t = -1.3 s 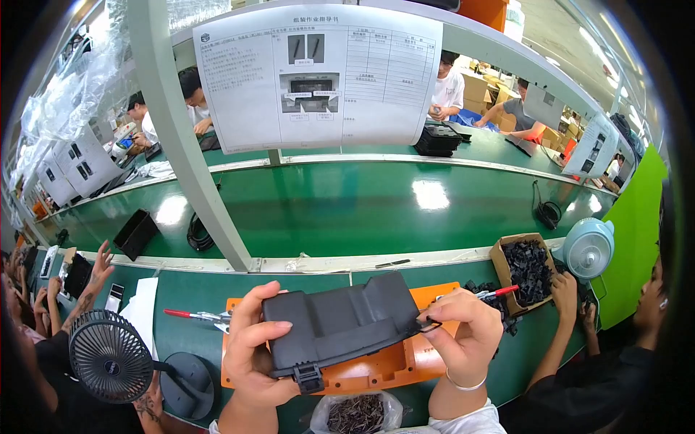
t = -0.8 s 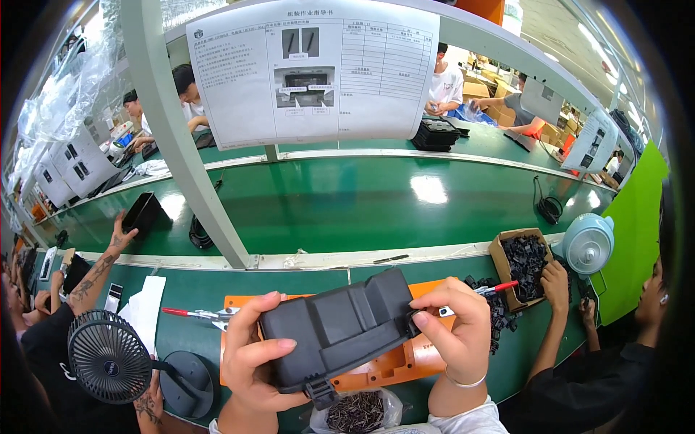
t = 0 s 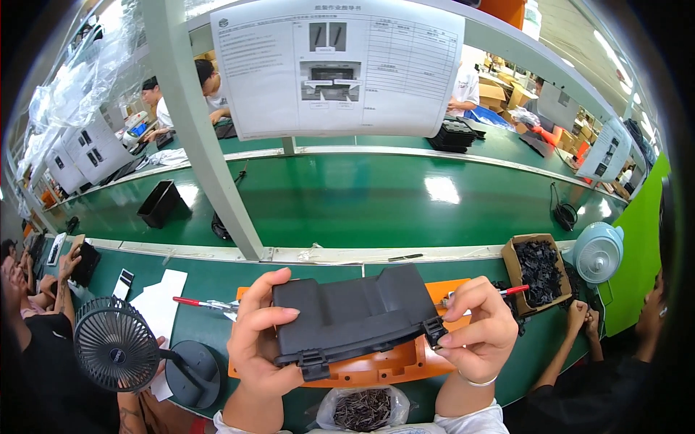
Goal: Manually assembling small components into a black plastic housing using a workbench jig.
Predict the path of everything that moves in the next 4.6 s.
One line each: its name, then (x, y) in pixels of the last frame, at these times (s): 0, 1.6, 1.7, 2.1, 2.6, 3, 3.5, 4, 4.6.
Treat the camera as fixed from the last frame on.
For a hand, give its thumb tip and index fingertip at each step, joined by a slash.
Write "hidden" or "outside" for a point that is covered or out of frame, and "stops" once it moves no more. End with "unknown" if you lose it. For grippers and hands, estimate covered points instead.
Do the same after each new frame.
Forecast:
left hand: (311, 358)/(295, 313) (317, 359)/(281, 319) (321, 356)/(282, 318) (327, 351)/(282, 314) (329, 355)/(283, 314) (326, 358)/(283, 316) (325, 361)/(282, 316) stops
right hand: (433, 349)/(444, 342) (559, 427)/(513, 421) outside/(519, 426) (577, 420)/(528, 423) (581, 411)/(530, 417) (584, 405)/(534, 414) (588, 404)/(539, 411) (587, 396)/(535, 407) (585, 396)/(533, 407)

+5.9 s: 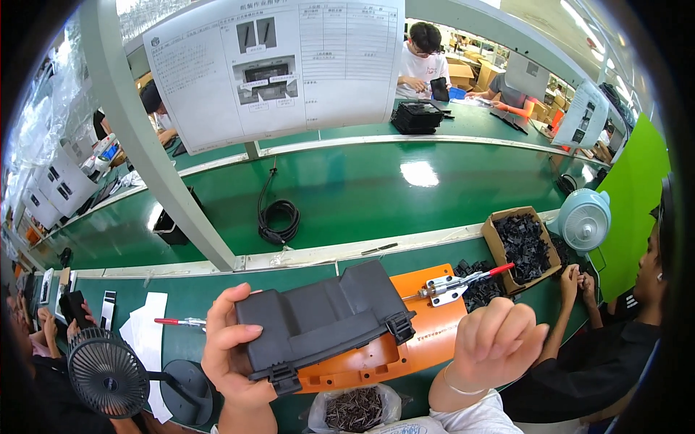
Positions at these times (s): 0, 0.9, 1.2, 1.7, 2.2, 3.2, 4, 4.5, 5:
black plastic housing with latches: (321, 321) (352, 330) (358, 319) (343, 330) (344, 332) (341, 342) (341, 325) (347, 319) (350, 314)
left hand: (293, 369)/(256, 329) (271, 376)/(260, 327) (317, 366)/(284, 326) (323, 376)/(283, 337) (319, 373)/(286, 339) (278, 346)/(289, 348) (262, 351)/(285, 356) (312, 371)/(294, 349) (311, 368)/(295, 343)
right hand: (547, 323)/(496, 349) (375, 354)/(390, 253) (389, 338)/(399, 250) (385, 359)/(408, 253) (388, 363)/(414, 252) (394, 366)/(410, 261) (397, 344)/(412, 256) (392, 347)/(416, 250) (392, 341)/(422, 247)

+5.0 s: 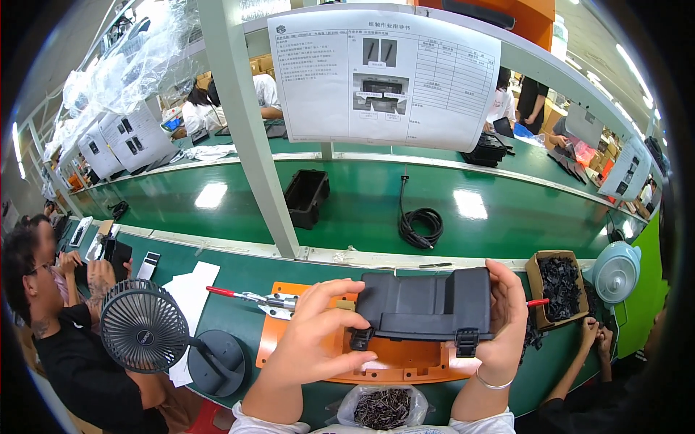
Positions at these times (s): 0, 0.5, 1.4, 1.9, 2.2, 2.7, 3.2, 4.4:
black plastic housing with latches: (424, 308) (422, 312) (426, 308) (459, 303) (426, 222) (476, 216) stops
black plastic housing: (306, 197) (306, 197) (306, 197) (306, 197) (306, 197) (354, 196) (340, 213) (401, 330)
left hand: (369, 355)/(363, 329) (360, 333)/(356, 321) (371, 337)/(360, 305) (375, 315)/(367, 270) (373, 230)/(374, 238) (382, 213)/(356, 200) (323, 233)/(313, 225) (346, 372)/(347, 354)
right hand: (446, 341)/(486, 264) (449, 345)/(485, 266) (461, 330)/(489, 261) (518, 301)/(520, 251) (587, 291)/(575, 282) (586, 296)/(572, 297) (583, 300)/(570, 304) (591, 296)/(578, 301)

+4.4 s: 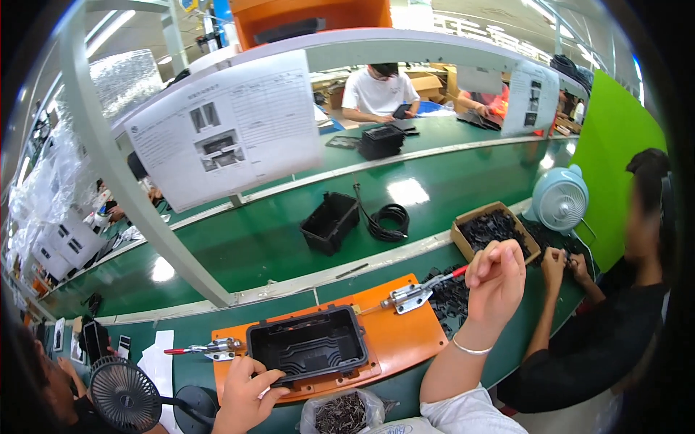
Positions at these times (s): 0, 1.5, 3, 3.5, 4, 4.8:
black plastic housing: (307, 345) (318, 356) stops
small black latch clip: hidden hidden (300, 339) (278, 342) (262, 341) (257, 334)
small black latch clip: hidden hidden (324, 348) (344, 314) (345, 315) (339, 312)
left hand: (287, 392)/(280, 376) (284, 409)/(259, 375) (281, 336)/(312, 329) (284, 342)/(294, 341) (270, 345)/(271, 335) (253, 334)/(264, 322)
right hand: (509, 247)/(494, 259) (466, 290)/(466, 288) (329, 349)/(330, 337) (351, 310)/(351, 306) (347, 314)/(346, 307) (340, 315)/(341, 309)

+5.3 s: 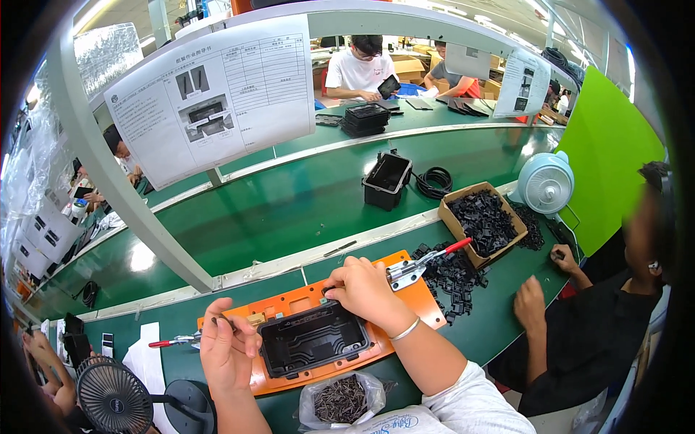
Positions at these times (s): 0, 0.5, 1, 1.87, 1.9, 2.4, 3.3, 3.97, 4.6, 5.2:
small black latch clip: (224, 322) (222, 326) (224, 313) (274, 307) (272, 308) (269, 313) stops
thin metal pin: hidden hidden hidden hidden hidden hidden hidden (332, 362) (288, 338) (256, 318)
thin metal pin: hidden hidden hidden hidden hidden hidden hidden (327, 351) (339, 314) (347, 289)
left hand: (212, 318)/(226, 313) (220, 325)/(220, 321) (228, 313)/(224, 304) (281, 314)/(280, 302) (282, 314)/(281, 299) (340, 383)/(341, 372) (358, 403)/(356, 398) (331, 367)/(327, 362) (321, 359)/(319, 353) (249, 318)/(247, 314)
right hand: (329, 294)/(330, 288) (328, 293)/(330, 288) (330, 290)/(336, 277) (337, 286)/(342, 279) (337, 286)/(343, 279) (340, 283)/(345, 279) (337, 290)/(344, 285) (331, 342)/(326, 337) (325, 363)/(322, 358) (358, 291)/(358, 287)

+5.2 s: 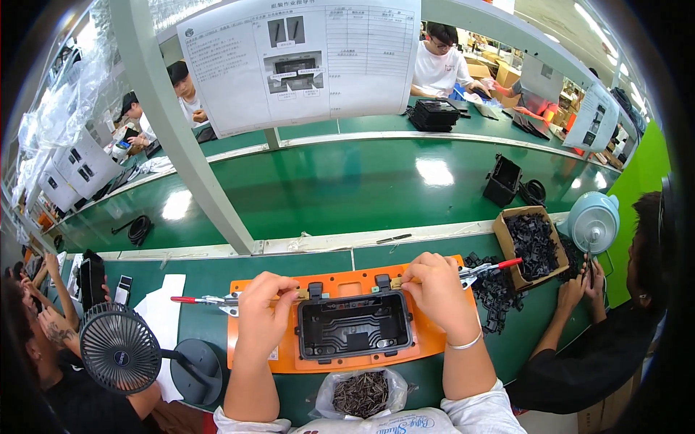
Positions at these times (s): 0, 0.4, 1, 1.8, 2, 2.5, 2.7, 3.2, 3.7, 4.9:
red-handled toggle clamp lever: (506, 264) (506, 264) (492, 266) (509, 260) (515, 248) (508, 252) (508, 252) stops
left hand: (293, 290)/(292, 286) (296, 290)/(295, 284) (299, 294)/(300, 293) (295, 308)/(300, 300) (295, 309)/(301, 301) (298, 307)/(306, 305) (300, 308)/(307, 306) (300, 313)/(306, 310) (304, 313)/(308, 308) (387, 287)/(376, 277)
right hand: (407, 285)/(409, 281) (416, 280)/(416, 271) (489, 246)/(491, 245) (517, 234)/(526, 232) (539, 229)/(535, 218) (528, 228)/(521, 222) (527, 228)/(520, 223) (531, 227)/(525, 223) stops

